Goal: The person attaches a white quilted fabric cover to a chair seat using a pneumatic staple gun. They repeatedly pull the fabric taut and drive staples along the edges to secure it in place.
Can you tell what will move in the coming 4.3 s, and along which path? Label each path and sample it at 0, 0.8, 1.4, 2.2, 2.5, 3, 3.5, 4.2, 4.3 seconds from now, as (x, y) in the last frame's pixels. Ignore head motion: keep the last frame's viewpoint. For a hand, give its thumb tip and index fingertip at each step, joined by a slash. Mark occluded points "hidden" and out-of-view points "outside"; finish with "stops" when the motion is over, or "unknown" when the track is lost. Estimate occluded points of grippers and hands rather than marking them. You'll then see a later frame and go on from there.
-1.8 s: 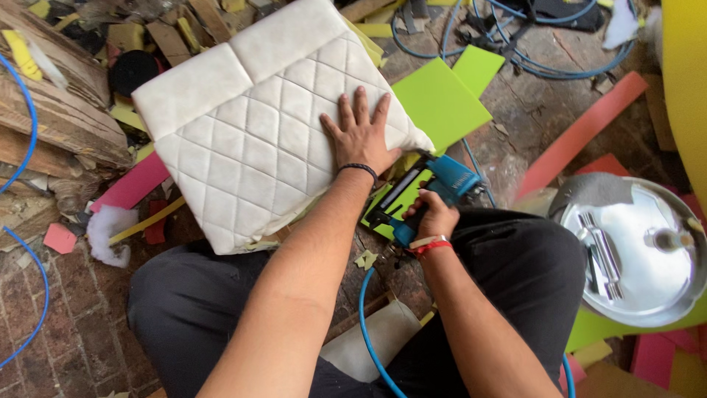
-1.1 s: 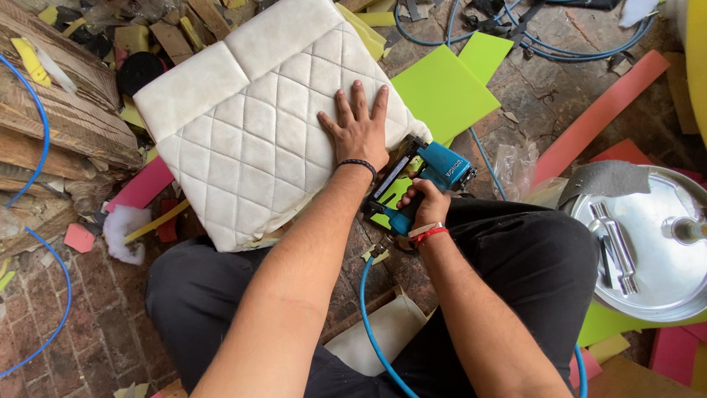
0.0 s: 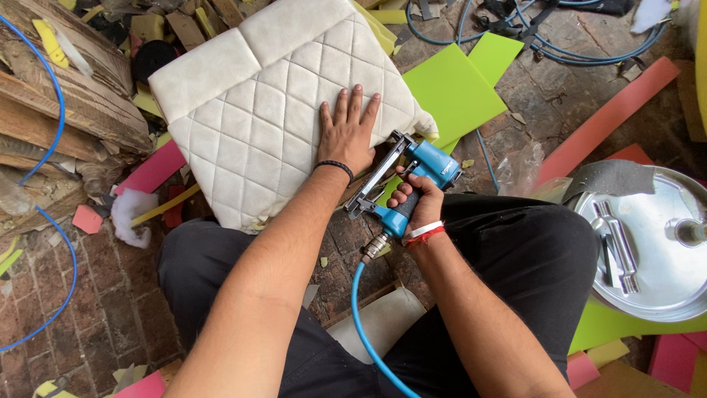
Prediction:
chair seat with white quilted cover: (287, 113) (286, 116) (286, 118) (282, 120) (280, 119) (274, 121) (274, 123) (267, 112) (266, 112)
teal pneumatic staple gun: (411, 180) (409, 181) (395, 182) (382, 188) (379, 187) (598, 177) (637, 217) (618, 228) (618, 228)
left hand: (370, 148)/(377, 92) (349, 150)/(371, 101) (321, 171)/(335, 116) (316, 166)/(333, 116) (314, 166)/(330, 115) (315, 171)/(328, 119) (320, 187)/(317, 140) (263, 147)/(239, 117) (249, 145)/(222, 118)
right hand: (412, 178)/(399, 170) (394, 189)/(395, 183) (382, 197)/(384, 196) (368, 207)/(372, 199) (363, 205)/(369, 201) (589, 199)/(580, 183) (612, 237)/(658, 215) (400, 114)/(414, 97) (373, 104)/(395, 81)

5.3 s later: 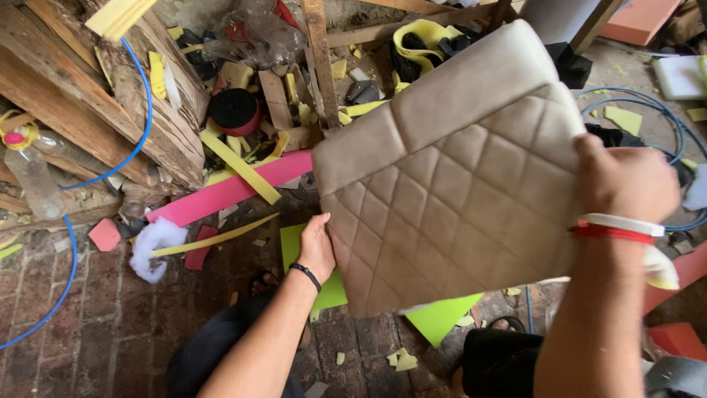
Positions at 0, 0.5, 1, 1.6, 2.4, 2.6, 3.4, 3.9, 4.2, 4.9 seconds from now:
chair seat with white quilted cover: (451, 182) (427, 186) (362, 227) (370, 231) (371, 233) (372, 233) (373, 231) (368, 233) (369, 235) (371, 238)
teal pneumatic staple gun: outside outside outside outside outside outside outside outside outside (679, 373)
left hand: (325, 216)/(339, 214) (377, 202)/(341, 189) (373, 297)/(340, 246) (366, 280)/(365, 280) (377, 318)/(374, 315) (386, 350)/(375, 317) (389, 312)/(401, 262) (381, 303)/(395, 257) unknown
right hand: (573, 140)/(597, 159) (418, 227)/(422, 203) (394, 332)/(393, 255) (384, 288)/(394, 271) (381, 320)/(402, 318) (388, 315)/(400, 317) (400, 309)/(401, 317) (579, 337)/(572, 320) outside outside

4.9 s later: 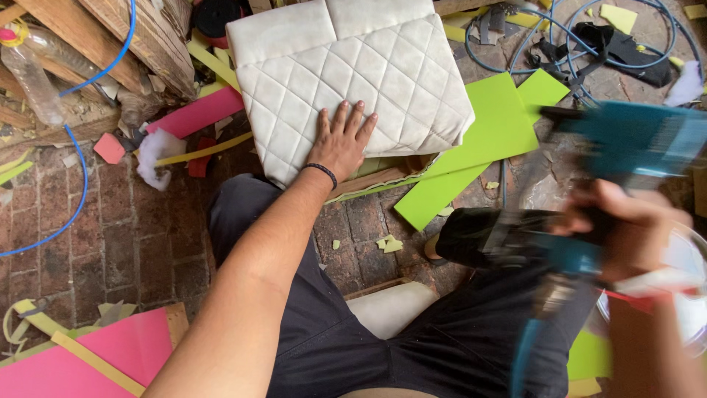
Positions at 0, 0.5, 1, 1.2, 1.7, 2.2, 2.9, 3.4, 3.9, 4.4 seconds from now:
chair seat with white quilted cover: (351, 94) (349, 89) (349, 90) (349, 86) (348, 85) (360, 103) (352, 116) (362, 113) (362, 117) (361, 108)
teal pneumatic staple gun: (602, 182) (372, 198) (367, 191) (379, 196) (487, 145) (514, 123) (488, 125) (497, 109) (503, 103) (493, 108)
left hand: (359, 153)/(374, 112) (352, 136)/(370, 109) (349, 137)/(367, 109) (354, 139)/(369, 110) (357, 142)/(366, 107) (331, 140)/(355, 106) (440, 131)/(439, 79) (465, 113)/(471, 111) (457, 120)/(457, 126) (452, 94)/(469, 78)
right hand: (605, 195)/(584, 203) (386, 188)/(384, 205) (375, 181)/(371, 190) (388, 185)/(374, 185) (481, 146)/(476, 142) (487, 129)/(497, 133) (461, 117)/(471, 137) (465, 120)/(493, 117) (473, 104)/(487, 121) (458, 115)/(477, 126)

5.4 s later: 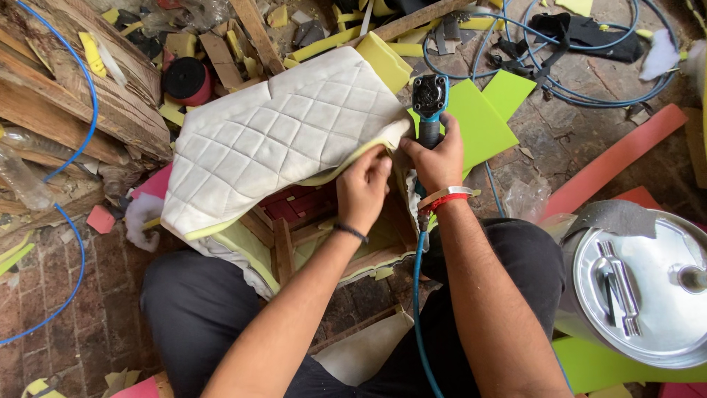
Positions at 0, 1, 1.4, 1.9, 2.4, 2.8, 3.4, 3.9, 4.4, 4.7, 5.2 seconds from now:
teal pneumatic staple gun: (428, 122) (424, 128) (424, 129) (426, 129) (426, 130) (427, 130) (424, 129) (442, 140) (445, 171) (438, 168) (442, 175)
left hand: (390, 159)/(387, 147) (381, 134)/(385, 152) (387, 128)/(390, 145) (386, 170)/(398, 182) (392, 146)/(395, 121) (396, 148)/(396, 152) (405, 152)/(397, 150) (419, 136)/(414, 85) (412, 147)/(411, 90) (410, 146)/(414, 95) (406, 158)/(415, 96)
right hand: (404, 141)/(435, 114) (393, 145)/(433, 123) (394, 146)/(435, 125) (395, 147)/(439, 129) (401, 138)/(435, 130) (407, 141)/(442, 125) (395, 135)/(436, 132) (420, 144)/(437, 142) (428, 182)/(429, 169) (423, 177)/(425, 164) (423, 187)/(424, 172)

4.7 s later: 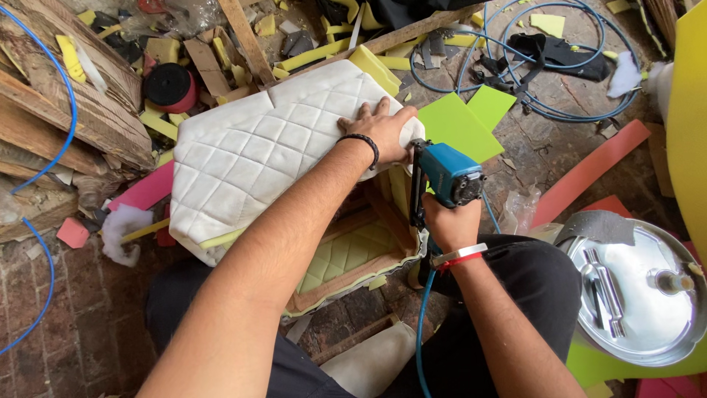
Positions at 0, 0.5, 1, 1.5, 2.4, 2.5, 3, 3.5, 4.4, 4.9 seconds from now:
chair seat with white quilted cover: (300, 175) (302, 179) (301, 177) (300, 178) (298, 181) (298, 181) (298, 182) (301, 184) (296, 185) (288, 183)
teal pneumatic staple gun: (442, 185) (446, 191) (442, 191) (434, 191) (423, 191) (418, 194) (405, 196) (388, 204) (348, 219) (388, 200)
left hand: (412, 162)/(415, 113) (408, 174)/(416, 114) (397, 177)/(414, 109) (371, 127)/(366, 103) (356, 165)/(377, 117) (352, 165)/(376, 117) (328, 185)/(333, 131) (311, 184)/(333, 134) (271, 200)/(293, 151) (269, 198)/(287, 146)
right hand: (428, 193)/(429, 180) (428, 203)/(429, 188) (426, 205)/(426, 193) (420, 203)/(418, 189) (407, 204)/(407, 192) (403, 208)/(404, 196) (390, 210)/(393, 198) (376, 220)/(380, 212) (340, 236)/(347, 233) (372, 221)/(376, 203)

